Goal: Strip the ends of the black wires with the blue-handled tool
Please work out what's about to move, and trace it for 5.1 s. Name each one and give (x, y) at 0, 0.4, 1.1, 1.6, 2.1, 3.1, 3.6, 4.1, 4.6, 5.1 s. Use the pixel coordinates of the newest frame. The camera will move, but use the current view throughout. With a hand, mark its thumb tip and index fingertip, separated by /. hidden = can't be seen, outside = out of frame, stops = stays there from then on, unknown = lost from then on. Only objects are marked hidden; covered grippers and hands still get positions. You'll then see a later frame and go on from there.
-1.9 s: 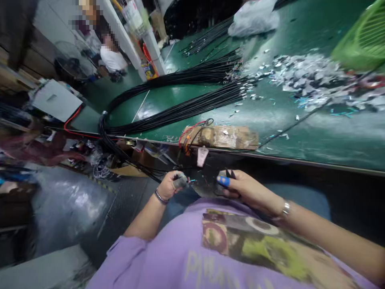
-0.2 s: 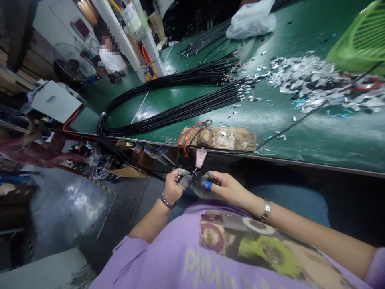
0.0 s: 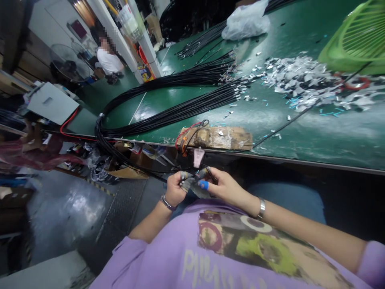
small dark wire snips: (210, 174) (211, 174) (217, 173) (213, 176) (213, 176) (216, 178) (214, 181) (215, 181) (214, 178) (215, 188)
left hand: (195, 179)/(192, 182) (199, 181)/(191, 185) (196, 183)/(191, 188) (195, 183)/(190, 188) (197, 185)/(190, 190) (194, 181)/(190, 186) (193, 181)/(189, 185) (199, 184)/(189, 190) (202, 186)/(191, 190) (193, 180)/(189, 184)
right hand: (197, 182)/(202, 182) (196, 179)/(203, 180) (203, 176)/(206, 179) (199, 184)/(202, 181) (198, 182)/(203, 183) (200, 185)/(201, 178) (201, 183)/(199, 182) (202, 182)/(203, 185) (202, 180)/(199, 177) (209, 190)/(198, 183)

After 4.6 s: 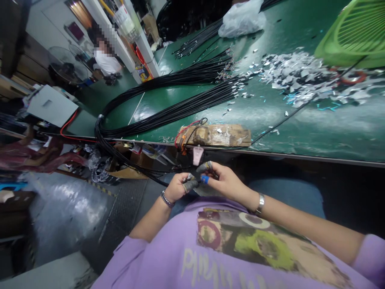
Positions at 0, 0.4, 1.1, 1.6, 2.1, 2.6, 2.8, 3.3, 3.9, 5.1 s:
small dark wire snips: (213, 175) (214, 185) (209, 189) (207, 184) (202, 181) (204, 183) (202, 178) (200, 186) (211, 171) (213, 159)
left hand: (201, 184)/(191, 187) (193, 178)/(188, 182) (194, 184)/(189, 188) (200, 193)/(191, 192) (180, 177)/(182, 180) (185, 183)/(184, 187) (190, 187)/(186, 190) (182, 182)/(182, 184) (193, 182)/(189, 182) (190, 169)/(188, 170)
right hand: (201, 177)/(199, 174) (209, 187)/(198, 180) (209, 186)/(201, 188) (202, 188)/(204, 187) (192, 188)/(189, 179) (195, 188)/(197, 189) (193, 186)/(201, 190) (198, 186)/(193, 187) (198, 175)/(204, 185) (196, 157)/(203, 167)

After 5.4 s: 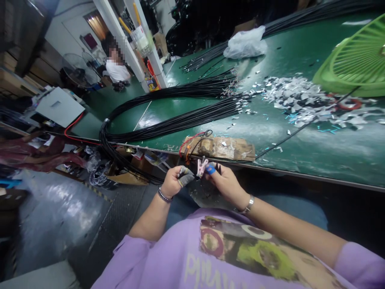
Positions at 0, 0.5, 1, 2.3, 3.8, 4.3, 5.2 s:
small dark wire snips: (218, 169) (210, 175) (215, 181) (223, 185) hidden hidden (219, 189)
handful of black wires: (145, 176) (145, 176) (145, 176) (150, 182) (151, 180) stops
left hand: (194, 176)/(192, 177) (198, 180)/(191, 179) (198, 185)/(192, 186) (206, 194)/(204, 199) (197, 191)/(198, 191) (199, 188)/(190, 194) (205, 194)/(195, 199)
right hand: (203, 165)/(206, 174) (201, 162)/(200, 171) (206, 164)/(202, 176) (207, 188)/(210, 193) (205, 192)/(202, 196) (206, 194)/(201, 200) (210, 192)/(210, 191)

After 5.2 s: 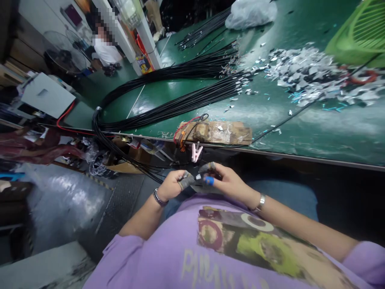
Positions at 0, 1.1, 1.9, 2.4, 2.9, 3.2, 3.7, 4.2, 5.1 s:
small dark wire snips: (213, 174) (211, 183) (219, 171) (210, 183) (221, 168) (209, 173) (214, 170) (212, 169) (210, 166)
left hand: (198, 180)/(189, 185) (199, 183)/(190, 187) (191, 178)/(192, 178) (192, 185)/(195, 183) (197, 181)/(195, 184) (195, 180)/(192, 182) (198, 179)/(196, 179) (201, 179)/(193, 184) (199, 179)/(191, 182)
right hand: (203, 178)/(204, 177) (214, 184)/(198, 179) (208, 169)/(210, 173) (215, 181)/(199, 177) (207, 167)/(215, 175) (197, 178)/(199, 176) (198, 176)/(202, 175) (201, 181)/(204, 179) (199, 167)/(201, 175)

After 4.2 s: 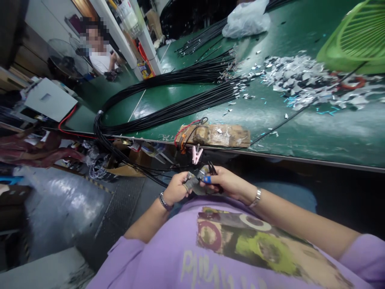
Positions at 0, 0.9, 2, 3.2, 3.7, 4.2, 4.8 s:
small dark wire snips: (212, 171) (210, 168) (218, 168) (209, 171) (207, 175) (219, 171) (215, 191)
left hand: (201, 181)/(194, 186) (199, 180)/(192, 184) (197, 185)/(191, 188) (197, 188)/(193, 191) (196, 192)/(194, 194) (194, 185)/(192, 188) (191, 187)/(194, 187)
right hand: (201, 183)/(204, 181) (200, 169)/(202, 177) (203, 177)/(209, 177) (201, 181)/(205, 177) (202, 190)/(203, 184) (208, 176)/(206, 174) (220, 191)/(209, 191)

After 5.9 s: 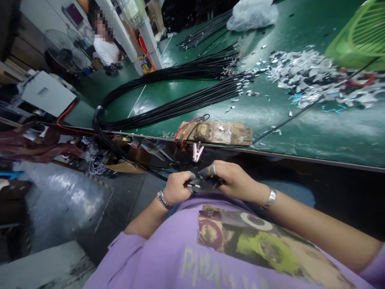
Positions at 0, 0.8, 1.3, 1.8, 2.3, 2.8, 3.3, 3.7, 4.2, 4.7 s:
small dark wire snips: (217, 181) (211, 174) (212, 184) (210, 184) hidden hidden hidden (214, 170) hidden hidden
left hand: (192, 183)/(194, 185) (198, 190)/(196, 192) (195, 183)/(193, 184) (198, 185)/(197, 185) (196, 187)/(195, 187) (197, 189)/(195, 189) (197, 181)/(191, 183) (198, 180)/(199, 178) (196, 176)/(196, 175) (196, 179)/(196, 176)
right hand: (217, 181)/(204, 181) (210, 181)/(205, 177) (212, 183)/(211, 195) (209, 189)/(212, 197) (208, 187)/(213, 193) (209, 189)/(215, 195) (205, 176)/(212, 183) (204, 176)/(210, 179) (211, 172)/(211, 178) (205, 176)/(197, 178)

